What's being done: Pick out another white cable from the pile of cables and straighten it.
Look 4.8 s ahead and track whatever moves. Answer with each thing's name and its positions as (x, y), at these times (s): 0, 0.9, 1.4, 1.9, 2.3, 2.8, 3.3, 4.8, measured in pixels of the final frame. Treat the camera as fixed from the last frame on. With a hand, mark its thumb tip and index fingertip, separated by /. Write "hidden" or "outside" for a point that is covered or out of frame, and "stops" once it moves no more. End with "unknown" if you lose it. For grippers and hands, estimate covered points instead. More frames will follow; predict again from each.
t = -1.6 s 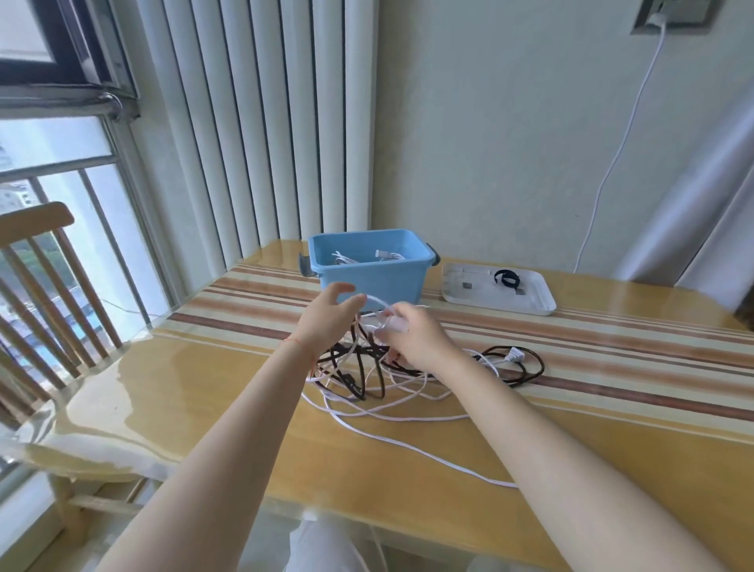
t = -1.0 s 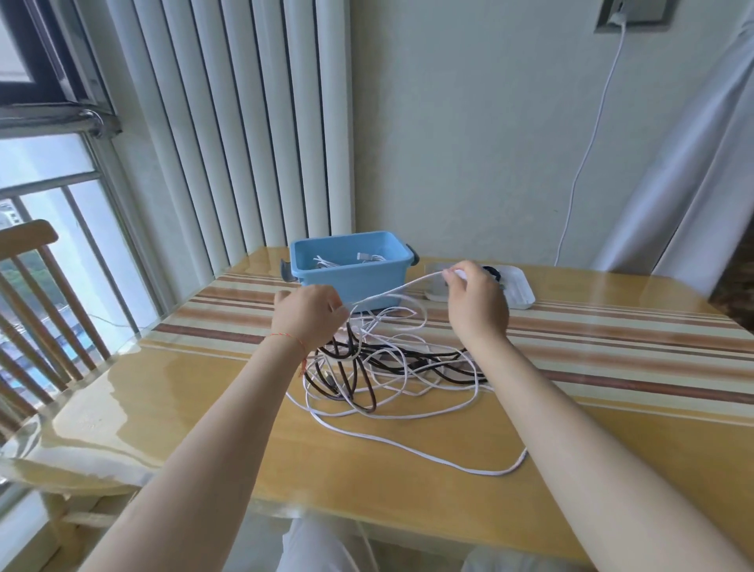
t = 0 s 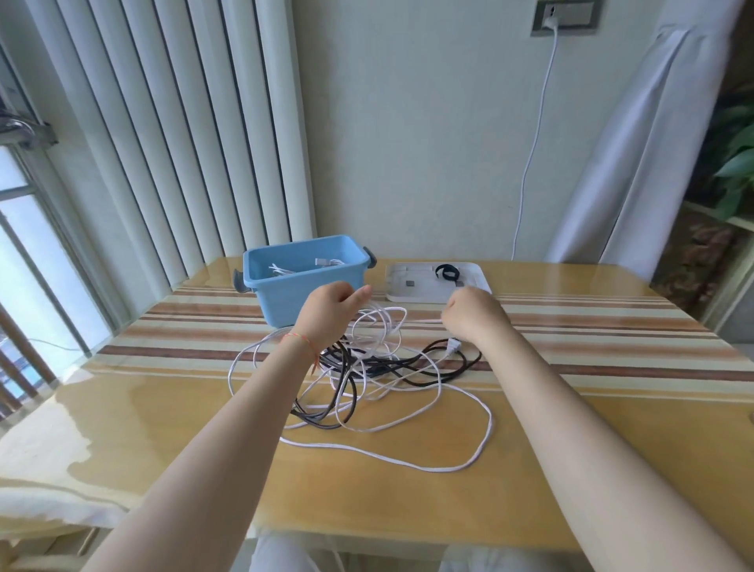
white cable with plug: (395, 311) (378, 312) (385, 323) (412, 274) (442, 235) (393, 320) (409, 320) (463, 320)
tangled pile of black and white cables: (371, 375) (362, 374) (363, 381) (372, 375) (384, 373) (384, 373) (384, 373) (469, 361)
left hand: (367, 284)/(346, 310) (350, 289)/(335, 302) (370, 301)/(391, 302) (363, 278)/(366, 305) (416, 240)/(420, 276) (377, 243)/(384, 229) (408, 259)/(417, 249) (450, 335)/(437, 341)
right hand: (464, 317)/(458, 324) (403, 307)/(405, 328) (384, 305)/(383, 328) (460, 268)/(451, 282) (478, 264)/(464, 278) (427, 352)/(424, 349) (444, 290)/(438, 303) (512, 343)/(531, 345)

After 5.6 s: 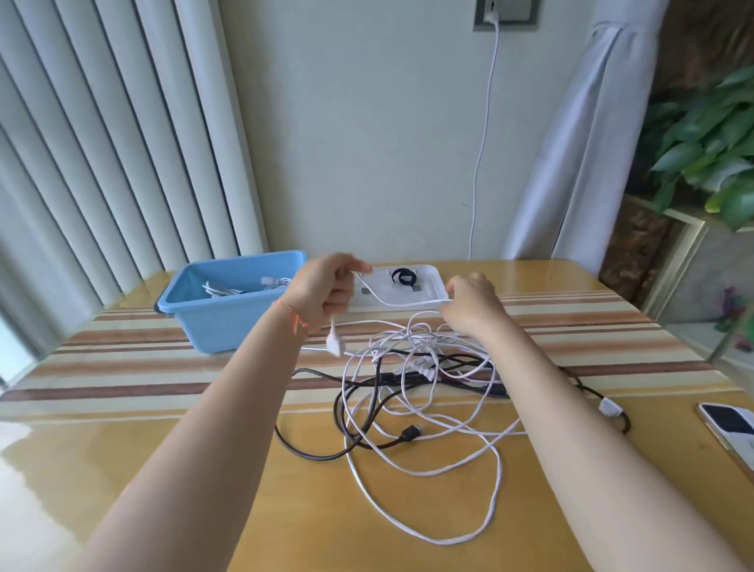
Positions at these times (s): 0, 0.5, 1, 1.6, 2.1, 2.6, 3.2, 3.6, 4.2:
white cable with plug: (389, 303) (342, 289) (291, 323) (305, 292) (312, 309) (333, 335) (336, 294) (316, 317) (320, 316)
left hand: (353, 261)/(367, 272) (315, 308)/(306, 325) (269, 350)/(271, 345) (281, 314)/(290, 326) (234, 303)/(226, 307) (350, 308)/(354, 331) (319, 301)/(323, 324) (255, 326)/(239, 342) (295, 286)/(296, 302)
right hand: (454, 303)/(452, 291) (365, 292)/(377, 310) (320, 351)/(324, 347) (338, 292)/(332, 305) (397, 313)/(404, 310) (341, 329)/(349, 347) (376, 272)/(395, 308) (401, 317)/(401, 317) (380, 362)/(396, 364)

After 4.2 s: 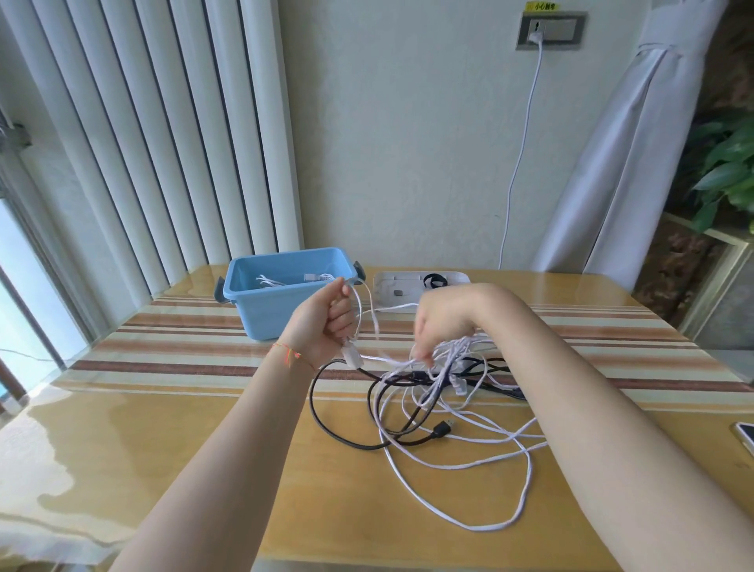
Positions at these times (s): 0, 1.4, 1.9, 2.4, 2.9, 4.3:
white cable with plug: (368, 309) (386, 290) (370, 320) (374, 348) (368, 315) (370, 300)
left hand: (345, 280)/(347, 295) (358, 253)/(372, 289) (340, 293)/(344, 303) (384, 303)/(380, 324) (339, 292)/(319, 309) (342, 279)/(337, 293)
right hand: (422, 356)/(436, 357) (423, 308)/(424, 313) (418, 353)/(424, 364) (383, 320)/(393, 305) (415, 345)/(417, 349) (464, 298)/(457, 301)

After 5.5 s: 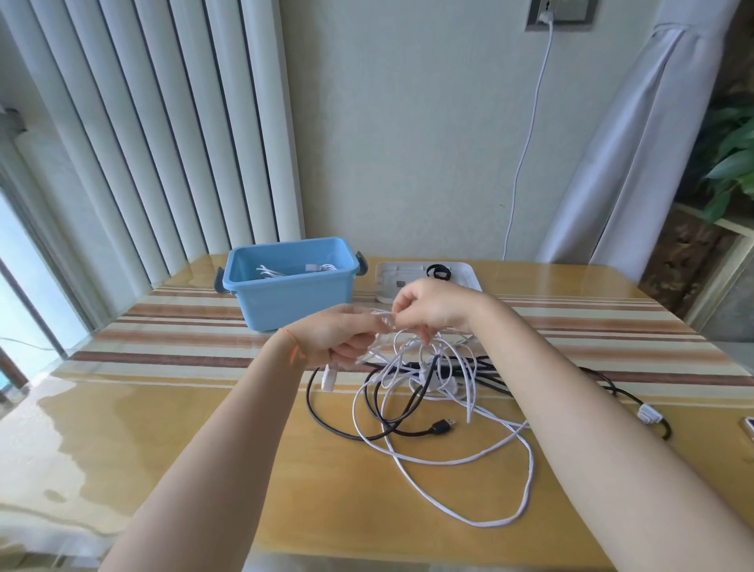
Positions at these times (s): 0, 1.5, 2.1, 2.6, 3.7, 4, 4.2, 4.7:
white cable with plug: (379, 324) (378, 306) (369, 287) (401, 283) (357, 297) (342, 300) (338, 301) (380, 322)
tangled pile of black and white cables: (430, 387) (441, 381) (421, 380) (432, 370) (454, 381) (457, 390) stops
left hand: (394, 320)/(357, 327) (396, 292)/(381, 313) (388, 269)/(367, 291) (407, 316)/(391, 319) (334, 272)/(334, 294) (311, 306)/(304, 301) (310, 308)/(312, 312) (372, 284)/(354, 300)
right hand: (400, 328)/(396, 323) (422, 297)/(417, 289) (397, 324)/(400, 331) (433, 270)/(430, 277) (463, 304)/(459, 305) (456, 300)/(455, 302) (484, 304)/(473, 298) (393, 300)/(388, 300)

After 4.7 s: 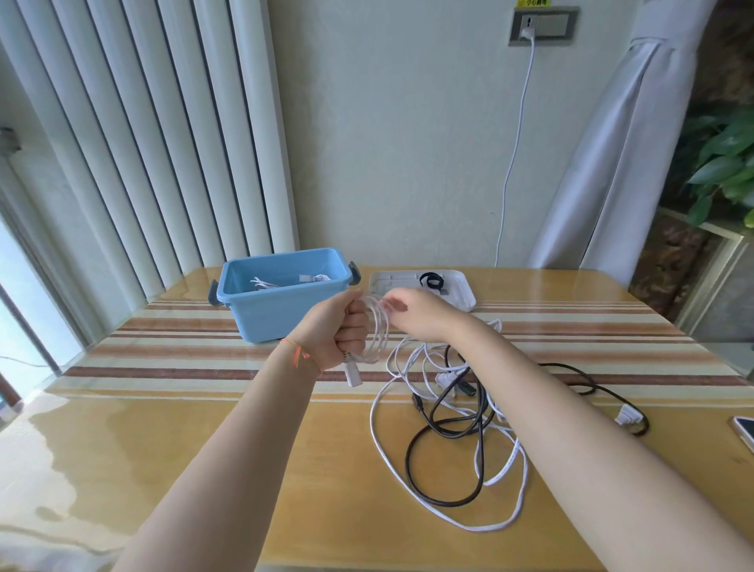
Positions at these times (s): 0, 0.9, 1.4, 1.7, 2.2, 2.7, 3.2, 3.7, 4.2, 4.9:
white cable with plug: (372, 330) (344, 319) (346, 294) (378, 328) (388, 363) (377, 333) (373, 304) (365, 287) (394, 295) (380, 307)
tangled pile of black and white cables: (454, 401) (454, 401) (454, 401) (454, 401) (446, 402) (430, 386) (408, 384) (416, 362) (420, 363) (411, 371)
left hand: (363, 294)/(346, 309) (308, 261)/(314, 294) (383, 281)/(385, 316) (401, 296)/(380, 332) (401, 308)/(372, 330) (350, 297)/(340, 317) (363, 258)/(343, 281) (368, 261)/(351, 280) (414, 326)/(384, 329) (411, 322)/(376, 327)
right hand: (385, 309)/(380, 309) (371, 332)/(374, 351) (376, 339)/(376, 342) (378, 335)/(407, 329) (376, 304)/(399, 333) (416, 314)/(406, 322) (394, 313)/(388, 313) (397, 284)/(407, 289) (407, 271)/(426, 276) (396, 276)/(405, 300)

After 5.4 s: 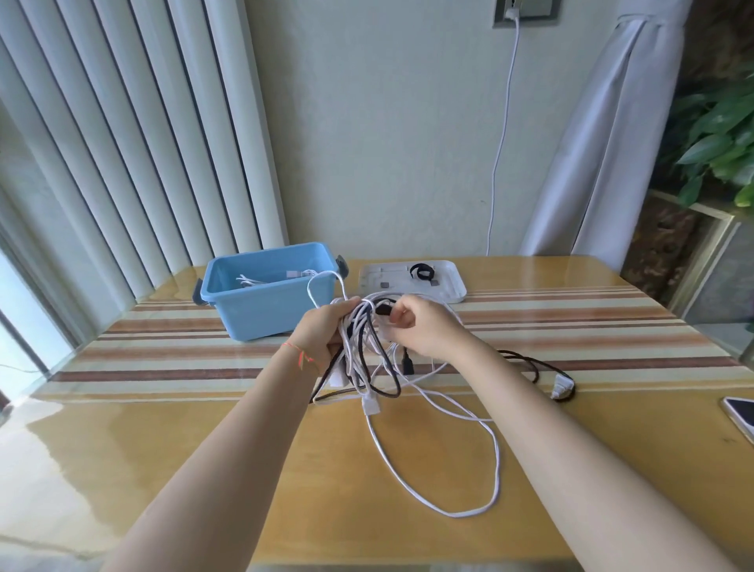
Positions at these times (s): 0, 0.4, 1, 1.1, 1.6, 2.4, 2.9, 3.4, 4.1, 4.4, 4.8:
white cable with plug: (351, 330) (341, 330) (316, 356) (315, 358) (317, 354) (327, 362) (329, 359) (327, 359) (336, 317) (358, 294) (321, 326)
tangled pile of black and white cables: (395, 366) (384, 364) (363, 383) (358, 385) (358, 385) (360, 391) (366, 387) (363, 388) (375, 366) (376, 370) (377, 393)
left hand: (360, 302)/(361, 313) (354, 303)/(336, 325) (328, 347)/(314, 349) (330, 348)/(317, 352) (348, 328)/(324, 344) (349, 330)/(332, 346) (348, 327)/(342, 339) (348, 318)/(349, 331) (358, 290)/(361, 292) (352, 271)/(348, 301) (309, 283)/(279, 308)
right hand: (384, 331)/(393, 324) (386, 308)/(381, 307) (354, 330)/(357, 329) (348, 334)/(350, 332) (341, 336)/(351, 303) (356, 330)/(354, 320) (359, 329)/(362, 324) (361, 326)/(355, 330) (369, 320)/(364, 315) (393, 302)/(399, 291) (323, 334)/(343, 334)

